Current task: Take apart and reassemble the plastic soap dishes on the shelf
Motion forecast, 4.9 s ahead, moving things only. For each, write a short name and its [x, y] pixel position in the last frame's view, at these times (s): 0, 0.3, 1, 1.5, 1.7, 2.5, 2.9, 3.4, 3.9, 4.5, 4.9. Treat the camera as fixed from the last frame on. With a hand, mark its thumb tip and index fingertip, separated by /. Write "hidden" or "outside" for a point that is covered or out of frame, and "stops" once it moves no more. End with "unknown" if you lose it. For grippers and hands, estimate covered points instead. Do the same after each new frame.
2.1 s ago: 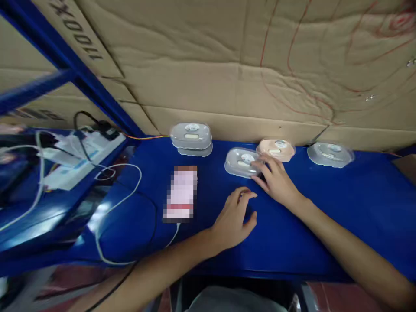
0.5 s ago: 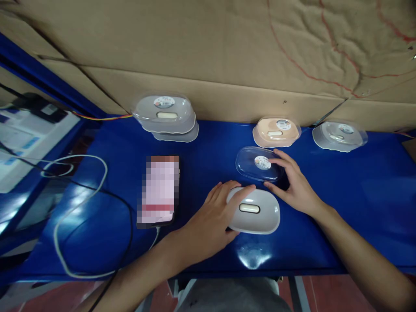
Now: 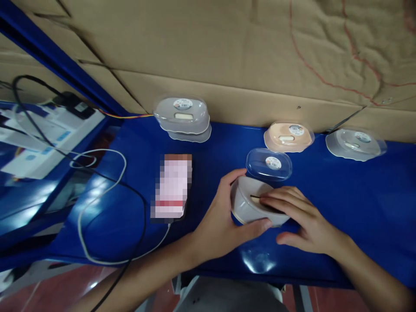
clear soap dish lid with sticker: [268, 164] [268, 164] [268, 164] [268, 164] [268, 164] [268, 164] [267, 163] [263, 172] [261, 174] [266, 192] [266, 192]
gray slotted soap dish body: [259, 203] [259, 202] [260, 217] [320, 189] [321, 187] [321, 175] [321, 175] [321, 175] [321, 175] [320, 174] [315, 190]
cream soap dish base: [255, 203] [242, 217] [255, 247] [242, 224] [243, 218] [248, 219] [243, 210] [244, 211] [243, 208] [239, 179] [246, 160]
left hand: [270, 225]/[246, 173] [274, 230]/[245, 175] [259, 264]/[232, 198] [231, 243]/[243, 221] [227, 237]/[246, 218] [239, 238]/[242, 229] [232, 227]/[237, 224] [233, 229]/[238, 226] [231, 227]/[236, 223] [232, 198]/[235, 196] [240, 171]/[242, 170]
right hand: [272, 240]/[262, 202] [267, 221]/[261, 200] [276, 231]/[266, 212] [319, 212]/[315, 199] [322, 208]/[317, 195] [269, 209]/[255, 197] [275, 187]/[271, 164] [280, 197]/[267, 182] [278, 195]/[269, 175] [314, 186]/[312, 161] [315, 211]/[307, 191]

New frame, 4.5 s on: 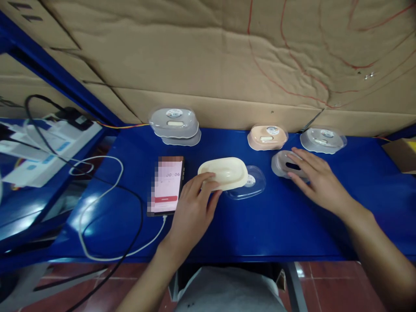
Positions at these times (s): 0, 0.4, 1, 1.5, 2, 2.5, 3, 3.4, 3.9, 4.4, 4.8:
clear soap dish lid with sticker: [247, 182] [247, 182] [247, 182] [230, 193] [235, 202] [235, 202] [217, 189] [206, 181] [204, 183] [215, 181] [222, 173]
gray slotted soap dish body: [291, 166] [291, 181] [274, 211] [278, 191] [280, 192] [281, 179] [267, 176] [262, 175] [258, 179] [257, 175] [256, 176]
cream soap dish base: [223, 173] [230, 159] [230, 152] [229, 153] [229, 153] [241, 162] [255, 179] [255, 179] [255, 179] [256, 175] [255, 175]
left hand: [218, 191]/[221, 188] [226, 168]/[228, 168] [225, 163]/[230, 159] [234, 212]/[235, 190] [245, 187]/[244, 167] [240, 178]/[236, 171] [236, 206]/[239, 177] [240, 194]/[243, 166] [237, 196]/[243, 166] [218, 193]/[226, 163] [230, 185]/[231, 155]
right hand: [289, 177]/[285, 156] [294, 199]/[285, 182] [281, 230]/[269, 214] [282, 208]/[273, 192] [251, 169]/[243, 147] [280, 199]/[278, 162] [267, 198]/[263, 165] [265, 196]/[260, 165] [263, 198]/[255, 173] [261, 194]/[256, 166] [259, 198]/[258, 162]

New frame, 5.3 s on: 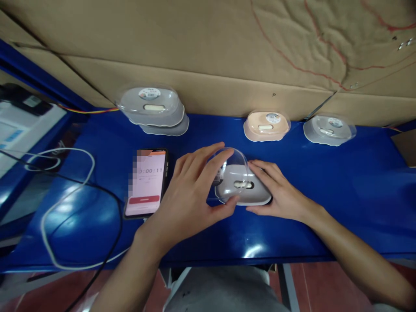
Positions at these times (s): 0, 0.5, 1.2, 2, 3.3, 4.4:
clear soap dish lid with sticker: [226, 173] [225, 169] [246, 182] [247, 184] [245, 181] [243, 178]
left hand: [232, 191]/[236, 153] [233, 184]/[229, 150] [257, 213]/[262, 168] [234, 206]/[245, 174] [239, 207]/[250, 173] [238, 201]/[246, 172]
right hand: [247, 209]/[247, 162] [248, 211]/[253, 159] [260, 204]/[259, 162] [262, 207]/[257, 166] [256, 202]/[252, 173] [254, 202]/[247, 179]

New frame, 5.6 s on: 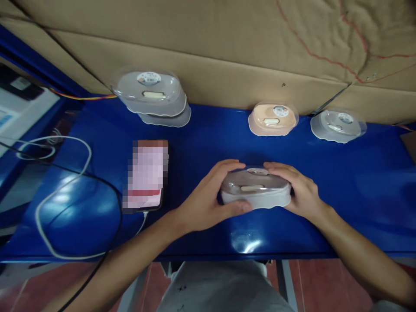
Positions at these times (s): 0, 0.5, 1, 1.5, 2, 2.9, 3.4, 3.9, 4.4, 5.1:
clear soap dish lid with sticker: [255, 180] [258, 179] [259, 175] [255, 167] [244, 188] [232, 191] [230, 190] [227, 132] [209, 118] [209, 119]
gray slotted soap dish body: [255, 191] [259, 195] [261, 186] [258, 179] [260, 197] [249, 194] [249, 191] [227, 135] [210, 125] [209, 126]
cream soap dish base: [254, 188] [258, 193] [263, 197] [263, 195] [278, 199] [264, 196] [261, 196] hidden hidden hidden
clear soap dish lid with sticker: [274, 116] [274, 116] [274, 116] [274, 116] [274, 116] [274, 116] [274, 116] [274, 116] [274, 116] [271, 127]
peach slotted soap dish body: [272, 121] [272, 121] [272, 121] [272, 121] [272, 121] [272, 121] [272, 121] [272, 121] [272, 121] [269, 133]
left hand: [251, 216]/[248, 168] [246, 210]/[245, 173] [256, 215]/[246, 175] [254, 211]/[244, 177] [264, 246]/[246, 161] [255, 211]/[245, 168] [254, 201]/[244, 169] [193, 143]/[214, 149] [216, 159]/[223, 160] [237, 184]/[237, 167]
right hand: [267, 190]/[267, 169] [264, 203]/[274, 162] [272, 196]/[283, 157] [285, 184]/[282, 167] [289, 169]/[277, 164] [259, 225]/[249, 175] [256, 225]/[250, 170] [238, 139]/[242, 118] [221, 105]/[222, 104] [265, 151]/[270, 119]

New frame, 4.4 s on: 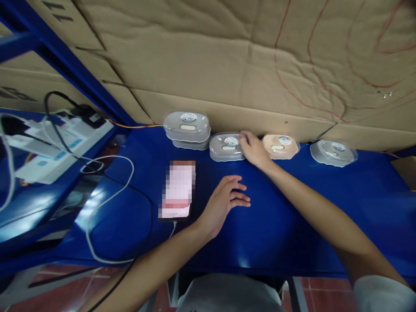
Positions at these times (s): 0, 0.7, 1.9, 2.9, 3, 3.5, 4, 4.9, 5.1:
clear soap dish lid with sticker: [281, 143] [279, 153] [285, 171] [285, 163] stops
peach slotted soap dish body: [280, 147] [277, 157] [268, 203] [276, 198] [277, 195] [268, 183] [269, 185] [252, 209] [253, 209]
cream soap dish base: hidden hidden [267, 202] [261, 212] [258, 209] [257, 236] [255, 217] [251, 209] [252, 208]
left hand: [237, 177]/[242, 178] [255, 199]/[253, 185] [258, 223]/[257, 179] [264, 227]/[253, 175] [258, 228]/[254, 176] [239, 254]/[249, 217] [248, 237]/[243, 197] [238, 209]/[224, 190] [236, 211]/[224, 190]
right hand: [238, 135]/[237, 133] [274, 172]/[277, 146] [285, 189]/[288, 160] [278, 220]/[271, 183] [278, 215]/[273, 182] [265, 205]/[267, 174] [275, 203]/[269, 192] [259, 237]/[250, 223] [273, 211]/[270, 188]

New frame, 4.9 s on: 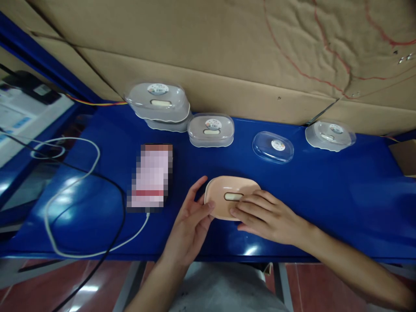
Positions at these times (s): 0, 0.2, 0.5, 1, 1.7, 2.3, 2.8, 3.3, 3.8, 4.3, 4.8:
clear soap dish lid with sticker: [273, 146] [273, 146] [273, 147] [238, 189] [232, 191] [237, 185] [261, 129] [256, 126] stops
peach slotted soap dish body: [233, 198] [233, 197] [237, 201] [230, 194] [229, 194] [236, 191] [259, 134] [255, 132] stops
cream soap dish base: [233, 197] [233, 196] [237, 200] [231, 193] [229, 193] [238, 188] hidden hidden hidden hidden hidden
clear soap dish lid with sticker: [332, 133] [332, 133] [332, 133] [332, 133] [332, 133] [332, 133] [332, 133] [332, 133] [321, 145] [247, 201] [264, 168]
gray slotted soap dish body: [329, 138] [329, 138] [329, 138] [329, 138] [329, 138] [329, 138] [329, 138] [329, 138] [318, 150] [246, 206] [238, 213]
left hand: [215, 198]/[206, 177] [214, 200]/[205, 178] [217, 202]/[210, 180] [207, 193]/[205, 176] [208, 195]/[208, 177] [204, 192]/[207, 178] [203, 212]/[197, 192] [209, 217]/[211, 202] [210, 218]/[217, 210] [231, 234]/[220, 186] [226, 233]/[222, 188]
right hand: [240, 226]/[230, 212] [256, 199]/[253, 174] [271, 165]/[280, 138] [251, 212]/[251, 179] [244, 217]/[242, 181] [252, 207]/[251, 176] [265, 151]/[270, 124] [302, 143]/[314, 118] [315, 158]/[327, 141] [249, 224]/[247, 191] [263, 187]/[266, 158]

